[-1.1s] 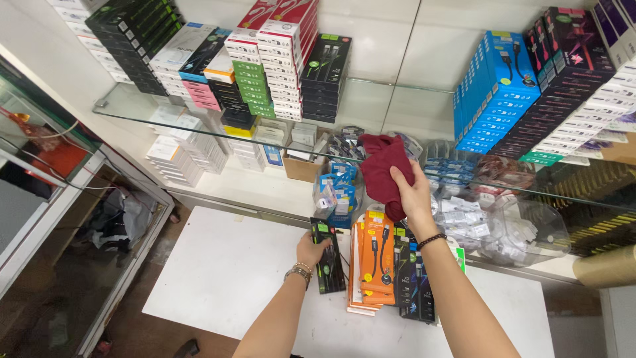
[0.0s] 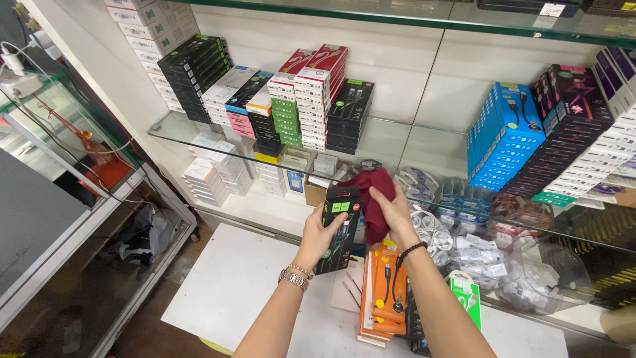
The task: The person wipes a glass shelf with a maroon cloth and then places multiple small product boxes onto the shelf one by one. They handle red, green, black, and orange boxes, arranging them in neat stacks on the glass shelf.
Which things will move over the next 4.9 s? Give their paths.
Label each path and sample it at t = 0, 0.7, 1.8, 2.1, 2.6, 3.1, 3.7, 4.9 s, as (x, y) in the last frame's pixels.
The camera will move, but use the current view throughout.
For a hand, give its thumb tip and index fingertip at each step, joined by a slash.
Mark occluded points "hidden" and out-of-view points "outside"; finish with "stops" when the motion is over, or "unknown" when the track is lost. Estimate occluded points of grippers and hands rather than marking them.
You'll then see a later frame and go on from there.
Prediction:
maroon cloth: (374, 199) (350, 237) (419, 164) (419, 164) (419, 164) (387, 195) (353, 238) (365, 213)
black and green cable box: (338, 229) (307, 205) (357, 144) (354, 99) stops
white cable box: (348, 286) (348, 286) (348, 286) (348, 286) (348, 286) (352, 293) (332, 222) (344, 207)
left hand: (345, 217)/(342, 209) (293, 181)/(297, 181) (341, 135)/(321, 115) (343, 148)/(344, 125) (351, 161)/(354, 138) (363, 265)/(341, 262) (330, 217)/(340, 210) (343, 189)/(349, 185)
right hand: (371, 186)/(375, 176) (345, 220)/(350, 207) (368, 163)/(374, 147) (369, 119)/(390, 101) (386, 142)/(404, 121) (398, 210)/(408, 193) (352, 241)/(360, 217) (363, 196)/(363, 189)

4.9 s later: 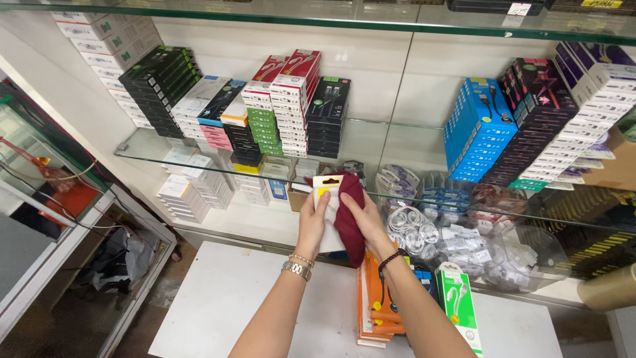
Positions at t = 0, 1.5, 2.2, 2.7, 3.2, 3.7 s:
maroon cloth: (351, 217) (394, 162) (394, 162) (414, 196) (375, 245) (402, 224)
white cable box: (329, 212) (342, 118) (332, 98) stops
orange cable box: (381, 288) (381, 288) (381, 288) (389, 288) (360, 224) (356, 239)
left hand: (326, 192)/(330, 187) (327, 133)/(309, 111) (338, 162)/(340, 146) (397, 274)/(359, 235) (347, 220)/(367, 219) (362, 235)/(358, 222)
right hand: (345, 197)/(344, 190) (356, 143)/(364, 124) (376, 148)/(392, 122) (426, 199)/(429, 193) (358, 258)/(372, 227) (403, 201)/(404, 196)

